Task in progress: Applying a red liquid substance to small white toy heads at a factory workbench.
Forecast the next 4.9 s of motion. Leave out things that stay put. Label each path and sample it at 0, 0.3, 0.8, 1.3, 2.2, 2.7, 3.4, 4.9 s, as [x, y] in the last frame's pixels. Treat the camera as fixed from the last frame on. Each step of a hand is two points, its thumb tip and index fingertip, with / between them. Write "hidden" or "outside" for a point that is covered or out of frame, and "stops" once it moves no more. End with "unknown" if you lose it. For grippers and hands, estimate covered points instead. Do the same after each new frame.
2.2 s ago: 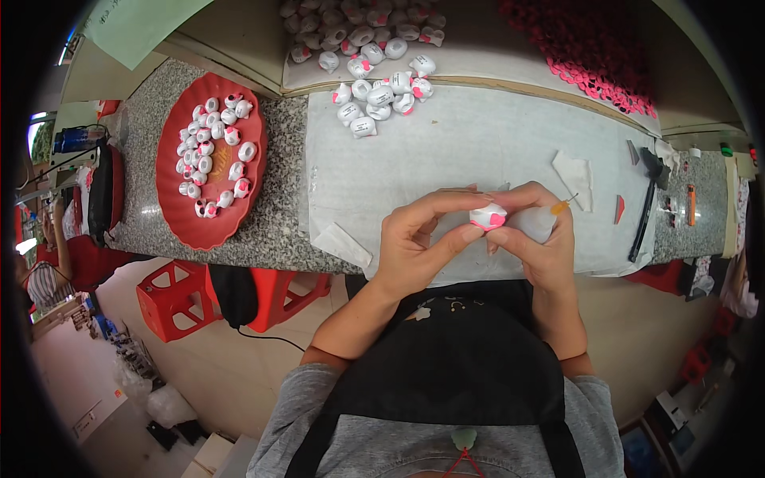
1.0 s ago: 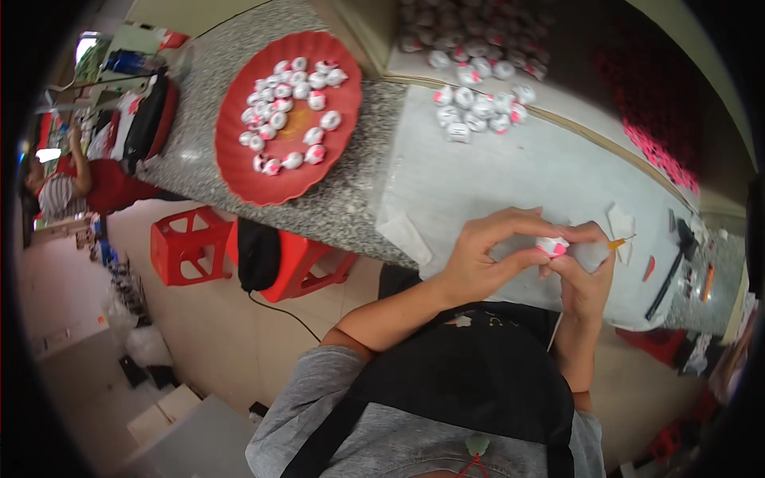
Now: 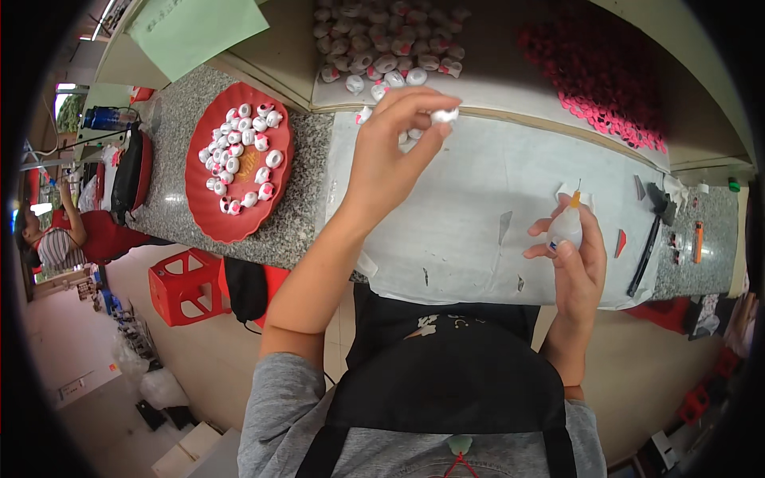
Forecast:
translucent squeeze bottle with orange needle tip: [565, 228] [577, 229] [558, 291] [531, 304] [536, 307] [535, 299] [532, 299] hidden
white toy head with pink bow: [445, 116] [465, 190] [461, 216] [463, 219] [468, 221] [464, 219] [470, 225] [424, 180]
left hand: [445, 130]/[450, 112] [463, 205]/[459, 161] [459, 230]/[459, 192] [463, 239]/[458, 195] [469, 241]/[464, 200] [467, 242]/[461, 199] [474, 245]/[470, 209] [430, 200]/[419, 164]
right hand: [564, 241]/[563, 204] [568, 243]/[577, 215] [527, 311]/[583, 278] [491, 320]/[551, 298] [499, 317]/[559, 303] [498, 310]/[554, 293] [494, 309]/[551, 292] [537, 37]/[541, 23]

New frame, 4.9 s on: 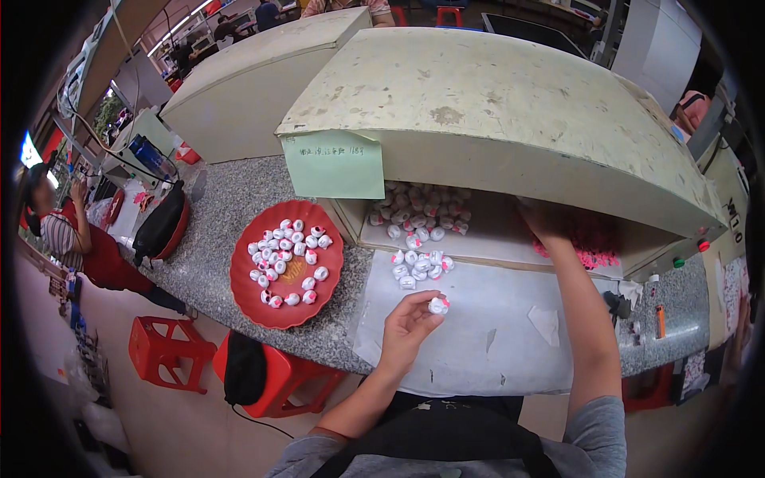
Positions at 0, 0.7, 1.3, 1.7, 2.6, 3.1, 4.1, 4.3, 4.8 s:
translucent squeeze bottle with orange needle tip: hidden [521, 328] [522, 333] [518, 338] [503, 346] [504, 351] [503, 344] [500, 348] [547, 331]
white toy head with pink bow: [439, 306] [488, 334] [490, 342] [467, 328] [474, 345] [474, 352] [475, 342] [471, 345] [462, 331]
small pink plastic piece: hidden hidden [498, 340] [480, 342] [475, 352] [475, 358] [473, 348] [471, 351] [464, 338]
left hand: [441, 320]/[435, 295] [484, 347]/[488, 322] [485, 354]/[488, 329] [465, 342]/[464, 318] [467, 355]/[473, 336] [467, 360]/[471, 346] [467, 353]/[472, 334] [464, 353]/[467, 336] [456, 339]/[458, 322]
right hand: [520, 198]/[524, 185] [495, 335]/[499, 328] [499, 337]/[503, 332] [490, 342]/[494, 339] [474, 358]/[479, 335] [473, 363]/[478, 345] [479, 351]/[477, 333] [474, 354]/[475, 335] [536, 330]/[540, 320]

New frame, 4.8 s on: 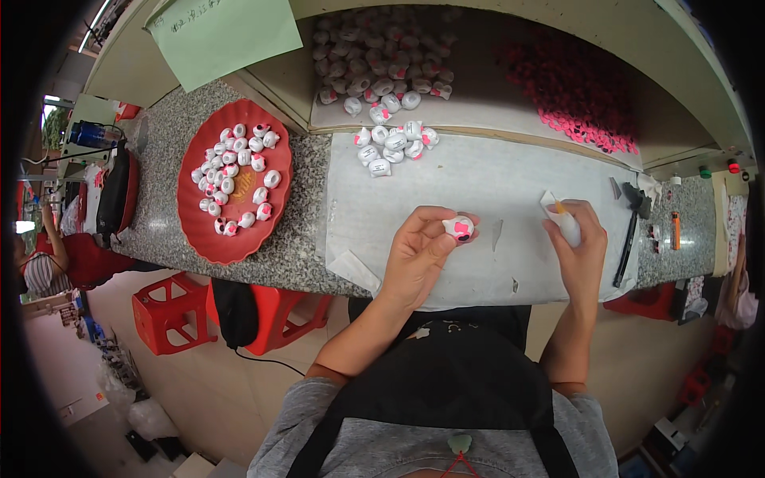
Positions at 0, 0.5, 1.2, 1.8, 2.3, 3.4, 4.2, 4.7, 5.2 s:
translucent squeeze bottle with orange needle tip: [567, 226] [512, 264] [512, 243] [535, 225] [540, 235] [557, 267] [535, 285] stops
white toy head with pink bow: [396, 142] [396, 142] [396, 142] [396, 142] [391, 150] [456, 225] [460, 228] [463, 230] [465, 234]
folded white tissue: [551, 203] [473, 218] [537, 210] stops
left hand: [452, 239]/[452, 215] [459, 244]/[454, 222] [462, 242]/[463, 219] [274, 182]/[260, 163] [398, 164]/[400, 141] [459, 242]/[459, 214] unknown
right hand: [553, 224]/[557, 211] [487, 246]/[491, 236] [483, 250]/[486, 218] [506, 231]/[506, 194] [520, 243]/[528, 204] [533, 282]/[571, 251] [502, 299]/[543, 271] stops

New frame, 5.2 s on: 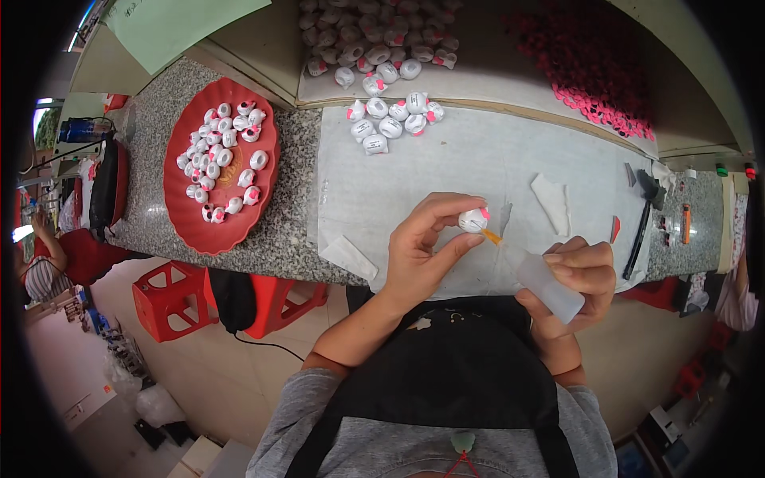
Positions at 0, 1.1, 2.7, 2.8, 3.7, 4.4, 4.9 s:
translucent squeeze bottle with orange needle tip: [547, 286] hidden [540, 230] [539, 230] [528, 243] [527, 240] [526, 225]
white toy head with pink bow: [473, 220] [445, 199] [485, 222] [485, 222] [490, 246] [489, 238] [471, 220]
small pink plastic piece: hidden hidden [483, 231] [482, 231] [491, 254] [489, 246] [477, 226]
left hand: [474, 238]/[475, 202] [450, 219]/[438, 182] [477, 235]/[479, 207] [478, 237]/[480, 208] [477, 261]/[484, 234] [477, 252]/[484, 224] [466, 235]/[470, 209]
right hand: [511, 297]/[560, 274] [518, 51]/[507, 32] [497, 234]/[505, 226] [497, 235]/[505, 225] [486, 265]/[494, 233] [491, 249]/[490, 222] [491, 228]/[494, 192]

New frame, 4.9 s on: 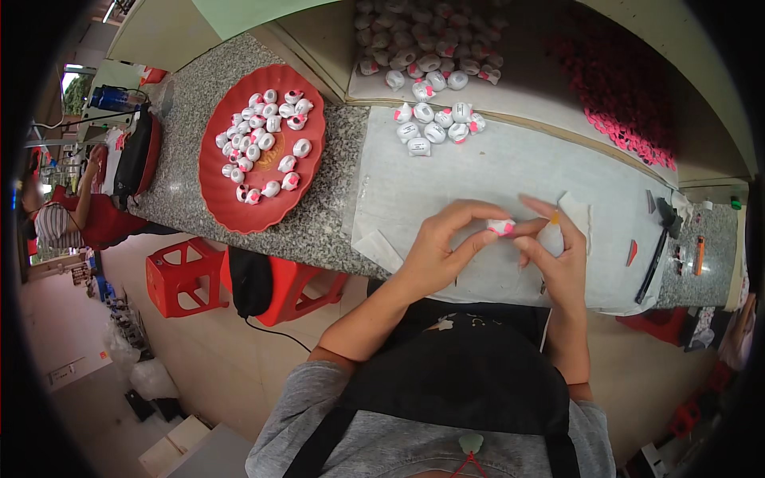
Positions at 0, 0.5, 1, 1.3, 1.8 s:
translucent squeeze bottle with orange needle tip: [550, 238] [546, 239] [574, 240] [610, 266] [574, 296]
white toy head with pink bow: [501, 227] [471, 227] [471, 227] hidden hidden
white toy head with pink bow: [418, 147] [412, 146] [478, 193] [502, 211] [502, 217]
left hand: [493, 242]/[500, 217] [409, 163]/[432, 146] [465, 194]/[472, 181] [498, 228]/[497, 201] [499, 238]/[497, 196]
right hand: [517, 238]/[523, 204] [545, 247]/[546, 218] [572, 252]/[571, 223] [596, 280]/[620, 254] [538, 311]/[590, 290]

